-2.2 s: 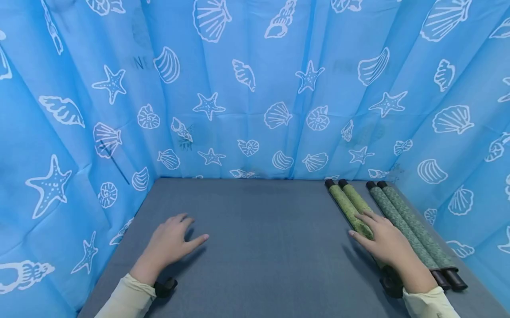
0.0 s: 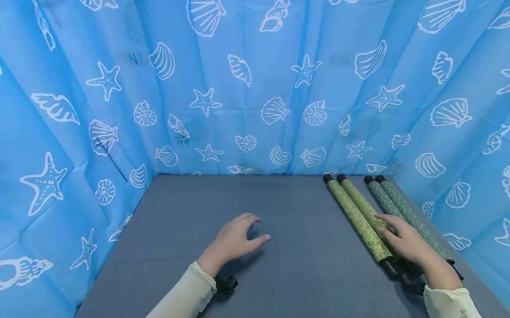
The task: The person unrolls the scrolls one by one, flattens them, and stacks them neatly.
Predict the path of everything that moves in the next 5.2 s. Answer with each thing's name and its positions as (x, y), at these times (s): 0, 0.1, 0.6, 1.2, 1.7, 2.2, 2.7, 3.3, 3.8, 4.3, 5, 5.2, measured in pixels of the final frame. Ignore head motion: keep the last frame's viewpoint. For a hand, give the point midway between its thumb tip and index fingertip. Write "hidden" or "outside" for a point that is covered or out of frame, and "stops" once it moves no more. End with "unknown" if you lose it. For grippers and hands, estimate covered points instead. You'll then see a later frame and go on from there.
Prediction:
left hand: (271, 228) (275, 229) (292, 234) (316, 233) (330, 237) (344, 237) (360, 237) (373, 237) (375, 235) (372, 232) (368, 229) (366, 230)
right hand: (380, 221) (381, 221) (384, 222) (381, 223) (382, 223) (382, 223) (382, 223) (380, 226) (378, 227) (375, 227) (373, 230) (371, 230)

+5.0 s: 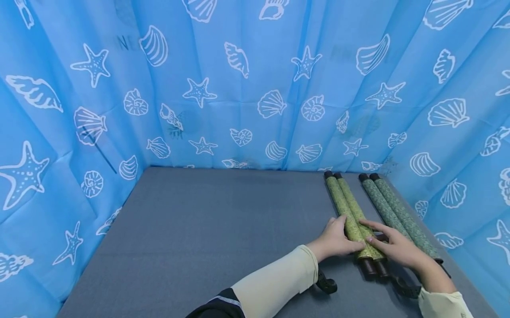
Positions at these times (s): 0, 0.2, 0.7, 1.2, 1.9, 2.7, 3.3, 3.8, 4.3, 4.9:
yellow-green patterned scroll: (351, 212) (349, 213) (341, 212) (327, 209) (305, 206) (281, 207) (260, 210) (249, 214) (245, 217) (245, 218)
left hand: (362, 228) (360, 229) (347, 227) (332, 225) (308, 222) (282, 224) (261, 226) (246, 229) (243, 231) (242, 233)
right hand: (366, 229) (365, 228) (355, 228) (341, 225) (318, 222) (293, 225) (271, 228) (257, 230) (254, 231) (252, 234)

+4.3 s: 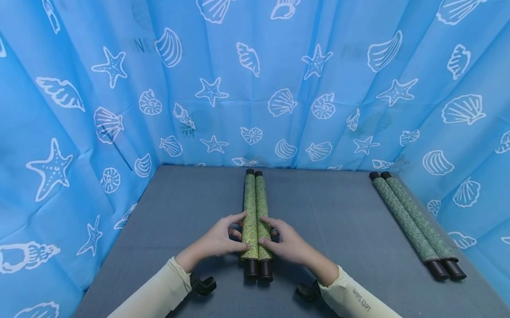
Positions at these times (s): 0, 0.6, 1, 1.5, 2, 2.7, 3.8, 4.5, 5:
left hand: (254, 227) (253, 230) (255, 233) (257, 238) (258, 237) (256, 236) (252, 232) (248, 233) (244, 232)
right hand: (265, 228) (262, 230) (264, 232) (266, 233) (265, 233) (267, 233) (273, 233) (277, 234) (281, 233)

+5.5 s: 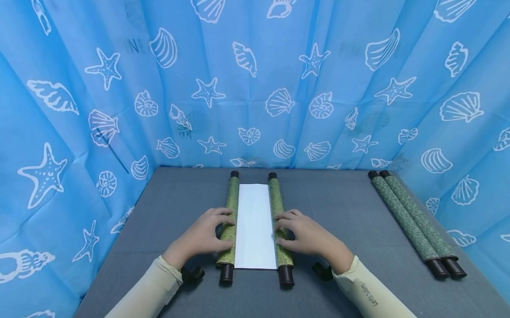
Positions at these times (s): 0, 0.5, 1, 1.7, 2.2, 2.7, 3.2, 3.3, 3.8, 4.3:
left hand: (240, 234) (238, 232) (235, 232) (229, 233) (226, 232) (223, 231) (221, 230) (221, 231) (217, 228) (214, 228)
right hand: (281, 237) (283, 234) (289, 234) (291, 233) (297, 232) (298, 234) (301, 235) (302, 234) (309, 231) (310, 229)

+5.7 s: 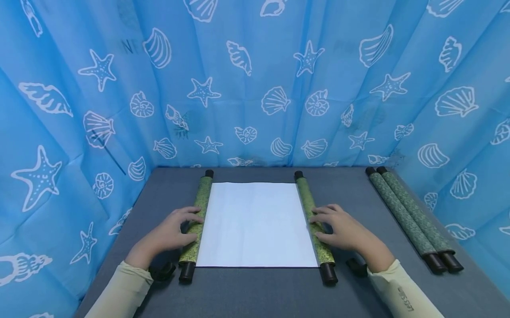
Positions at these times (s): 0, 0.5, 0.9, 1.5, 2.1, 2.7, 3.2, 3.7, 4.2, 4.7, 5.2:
left hand: (205, 228) (205, 228) (200, 226) (194, 225) (191, 226) (187, 225) (184, 227) (181, 227) (177, 227) stops
right hand: (317, 228) (320, 226) (323, 226) (326, 229) (331, 228) (332, 229) (338, 228) (338, 230) (339, 229) stops

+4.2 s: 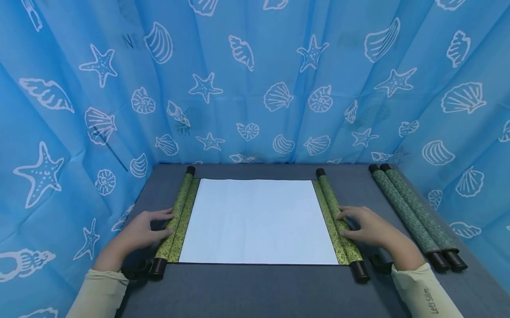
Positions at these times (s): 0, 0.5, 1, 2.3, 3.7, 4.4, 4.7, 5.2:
left hand: (179, 223) (179, 223) (178, 224) (178, 225) (193, 220) (216, 218) (232, 218) (256, 216)
right hand: (342, 227) (344, 227) (345, 227) (346, 226) (344, 227) (359, 224) (367, 224) (378, 224)

